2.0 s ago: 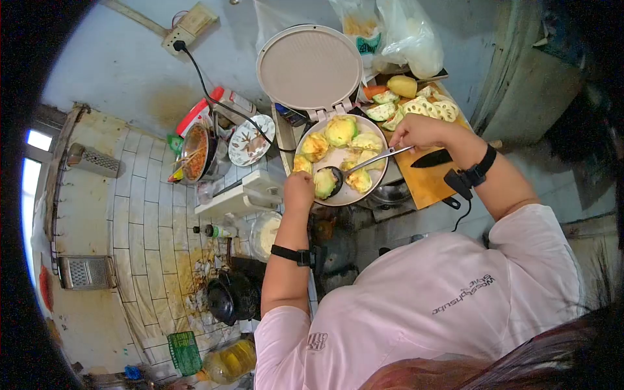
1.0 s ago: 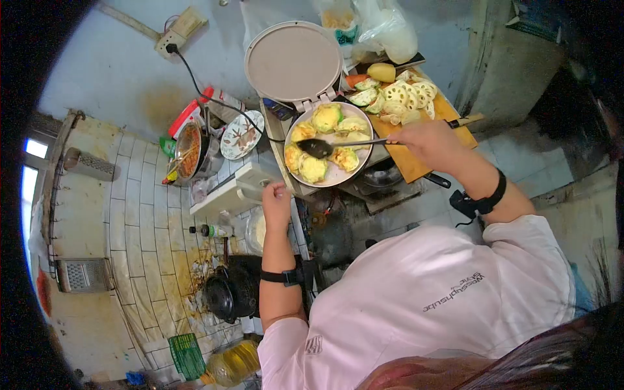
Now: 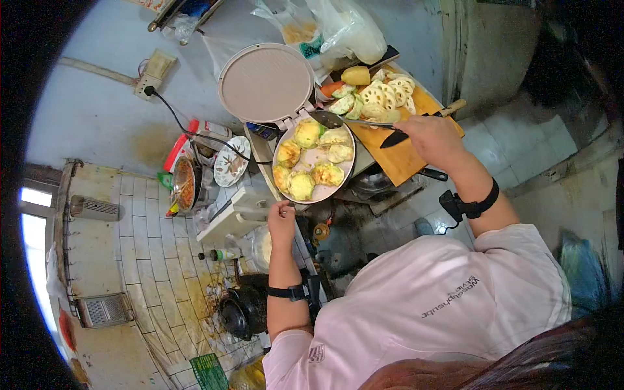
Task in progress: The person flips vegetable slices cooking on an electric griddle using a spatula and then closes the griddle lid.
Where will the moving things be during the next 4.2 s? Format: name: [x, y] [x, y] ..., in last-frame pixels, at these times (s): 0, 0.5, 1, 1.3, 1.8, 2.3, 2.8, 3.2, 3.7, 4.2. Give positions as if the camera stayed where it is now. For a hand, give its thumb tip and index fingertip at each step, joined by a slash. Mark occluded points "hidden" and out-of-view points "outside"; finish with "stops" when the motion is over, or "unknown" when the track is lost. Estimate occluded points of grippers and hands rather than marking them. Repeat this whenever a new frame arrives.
black spatula with metal handle: [357, 122] [356, 119] [330, 112] [320, 116] [325, 101] [322, 109] [352, 107] [360, 114] [361, 121] [360, 115]
large oblong battered slice: [334, 136] [334, 136] [334, 136] [334, 136] [334, 136] [334, 136] [334, 136] [324, 150] [318, 155] [323, 152]
small pale battered slice: [339, 153] [339, 153] [339, 153] [339, 153] [339, 153] [339, 153] [339, 153] [332, 164] [327, 167] [327, 167]
left hand: [291, 206]/[287, 200] [295, 196]/[291, 192] [293, 194]/[290, 189] [291, 203]/[286, 196] [292, 206]/[288, 201] [292, 206]/[288, 200] [292, 206]/[288, 201] [289, 191]/[286, 187] [294, 184]/[291, 179] [290, 190]/[287, 185]
right hand: [412, 132]/[400, 124] [396, 111]/[391, 108] [337, 81]/[338, 81] [309, 83]/[312, 86] [330, 75]/[325, 68] [324, 77]/[322, 73] [373, 61]/[367, 67] [390, 78]/[383, 79] [393, 88]/[387, 91] [385, 68]/[379, 73]

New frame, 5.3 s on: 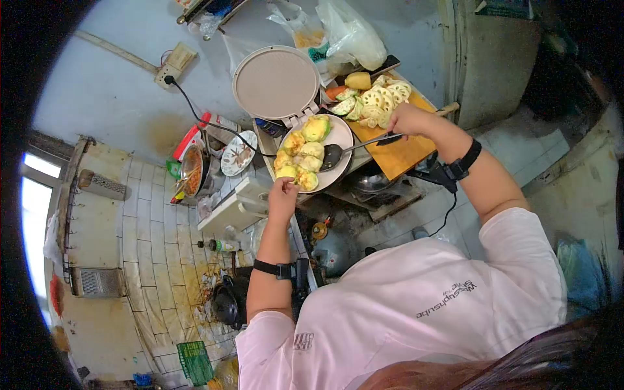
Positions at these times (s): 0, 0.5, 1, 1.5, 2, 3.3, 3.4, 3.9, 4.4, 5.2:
black spatula with metal handle: [359, 145] [361, 140] [356, 147] [353, 149] [353, 156] [344, 142] [343, 147] [336, 144] [325, 130] [293, 110]
left hand: [297, 184]/[293, 179] [292, 179]/[288, 174] [295, 178]/[292, 173] [296, 181]/[292, 176] [291, 185]/[288, 181] [281, 192]/[278, 187] [280, 193]/[278, 188] [279, 195]/[275, 190] [277, 198]/[273, 192] [279, 213]/[275, 208]
right hand: [402, 129]/[395, 132] [398, 126]/[396, 128] [392, 139]/[386, 140] [386, 150]/[376, 148] [383, 162]/[378, 161] [385, 153]/[378, 145] [388, 156]/[379, 146] [388, 155]/[373, 143] [357, 112]/[352, 110] [282, 77]/[285, 76]

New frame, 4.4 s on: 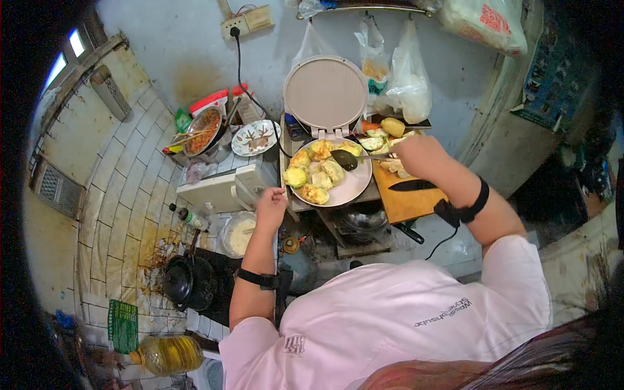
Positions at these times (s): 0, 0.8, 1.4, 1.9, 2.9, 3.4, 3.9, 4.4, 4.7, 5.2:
black spatula with metal handle: [371, 156] [339, 125] [365, 142] [381, 138] [388, 145] [386, 150] [384, 154] [385, 154] [379, 151] [374, 148]
large oblong battered slice: [332, 171] [328, 168] [348, 184] stops
left hand: [285, 196]/[283, 189] [279, 212]/[276, 205] [287, 199]/[285, 192] [290, 200]/[289, 193] [304, 197]/[303, 190] [304, 199]/[303, 194] [317, 194]/[315, 190] [327, 187]/[324, 184] [330, 192]/[326, 187] [326, 195]/[321, 190]
right hand: [405, 155]/[400, 151] [347, 92]/[349, 92] [375, 118]/[376, 116] [418, 124]/[411, 123] [425, 136]/[419, 133] [424, 137]/[418, 134] [422, 138]/[415, 136] [421, 142]/[417, 142] [414, 140]/[408, 137] [407, 133]/[399, 131]

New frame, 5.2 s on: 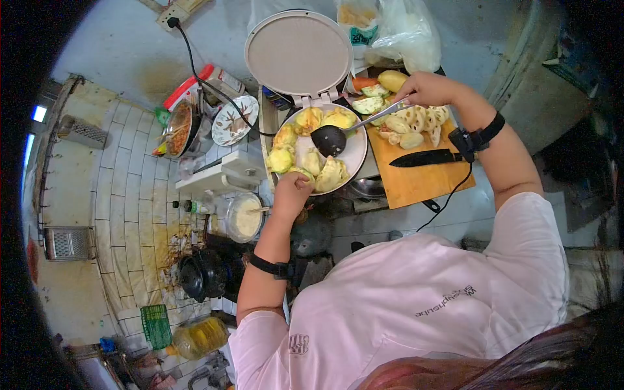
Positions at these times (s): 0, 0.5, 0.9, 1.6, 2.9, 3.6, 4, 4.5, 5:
black spatula with metal handle: [363, 123] [371, 126] [371, 118] [377, 132] [365, 147] [380, 144] [384, 155] [374, 161] [359, 194]
large oblong battered slice: [331, 174] [335, 174] [335, 172] [339, 167] [330, 176] [339, 153] [334, 155] [335, 141] [344, 156]
left hand: [310, 184]/[305, 179] [315, 187]/[308, 182] [314, 185]/[309, 180] [333, 178]/[331, 167] [312, 196]/[309, 193] [332, 163]/[329, 150] [308, 174]/[301, 160] [287, 207]/[282, 196] [279, 230]/[275, 220]
right hand: [406, 99]/[394, 97] [419, 98]/[410, 97] [415, 89]/[407, 90] [425, 115]/[417, 115] [414, 129]/[406, 130] [430, 140]/[423, 139] [433, 156]/[426, 154] [434, 184]/[420, 172] [416, 217]/[408, 205]

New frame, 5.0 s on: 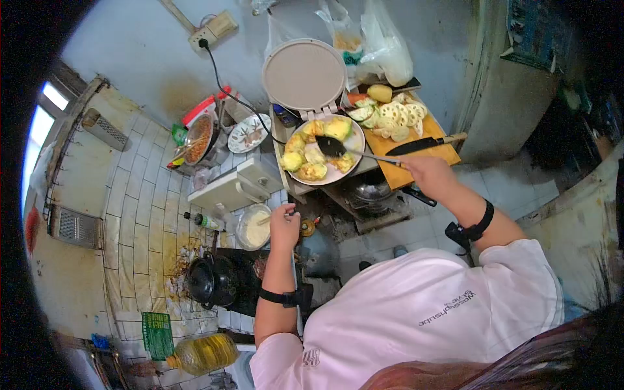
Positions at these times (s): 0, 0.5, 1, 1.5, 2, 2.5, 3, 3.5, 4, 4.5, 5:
black spatula with metal handle: [365, 155] [368, 150] [357, 138] [349, 147] [351, 134] [345, 152] [346, 162] [358, 131] [357, 131] [325, 138] [324, 146]
large green-rimmed battered slice: [338, 129] [338, 129] [338, 129] [338, 129] [338, 129] [338, 129] [338, 129] [337, 130] [333, 136] [330, 139] [336, 137]
round yellow-green battered slice: [292, 161] [292, 161] [292, 161] [292, 161] [292, 161] [292, 161] [292, 161] [292, 161] [292, 161] [292, 161] [305, 154]
small pale battered slice: [314, 155] [314, 155] [314, 155] [312, 152] [321, 133] [323, 160] [338, 166] stops
left hand: [296, 211]/[292, 203] [299, 213]/[294, 205] [296, 212]/[292, 204] [291, 211]/[287, 203] [291, 210]/[289, 205] [289, 217]/[285, 211] [287, 223]/[284, 216] [285, 220]/[282, 214] [281, 218]/[279, 210] [285, 214]/[280, 207] [280, 220]/[279, 211]
right hand: [412, 166]/[404, 159] [404, 150]/[399, 146] [396, 127]/[384, 125] [376, 149]/[380, 153] [390, 147]/[386, 143] [391, 155]/[381, 150] [398, 158]/[387, 156] [403, 132]/[395, 130] [410, 135]/[403, 134] [377, 136]/[364, 131] [375, 132]/[363, 131]

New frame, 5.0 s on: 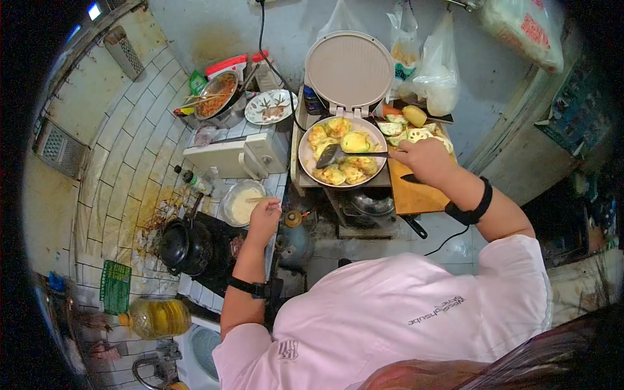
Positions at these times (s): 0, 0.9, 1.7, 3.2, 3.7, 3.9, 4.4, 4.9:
black spatula with metal handle: [357, 154] [399, 148] [319, 114] [267, 127] stops
left hand: [278, 208]/[279, 199] [277, 199]/[277, 193] [263, 201]/[264, 194] [225, 274]/[222, 267] [227, 250]/[224, 243] [228, 244]/[226, 238] [227, 242]/[226, 236] [225, 249]/[222, 243]
right hand: [410, 158]/[398, 152] [450, 174]/[443, 164] [377, 141]/[370, 127] [262, 142]/[261, 141] [283, 142]/[284, 128] [340, 88]/[340, 77] [393, 40]/[392, 45] [366, 26]/[365, 37]

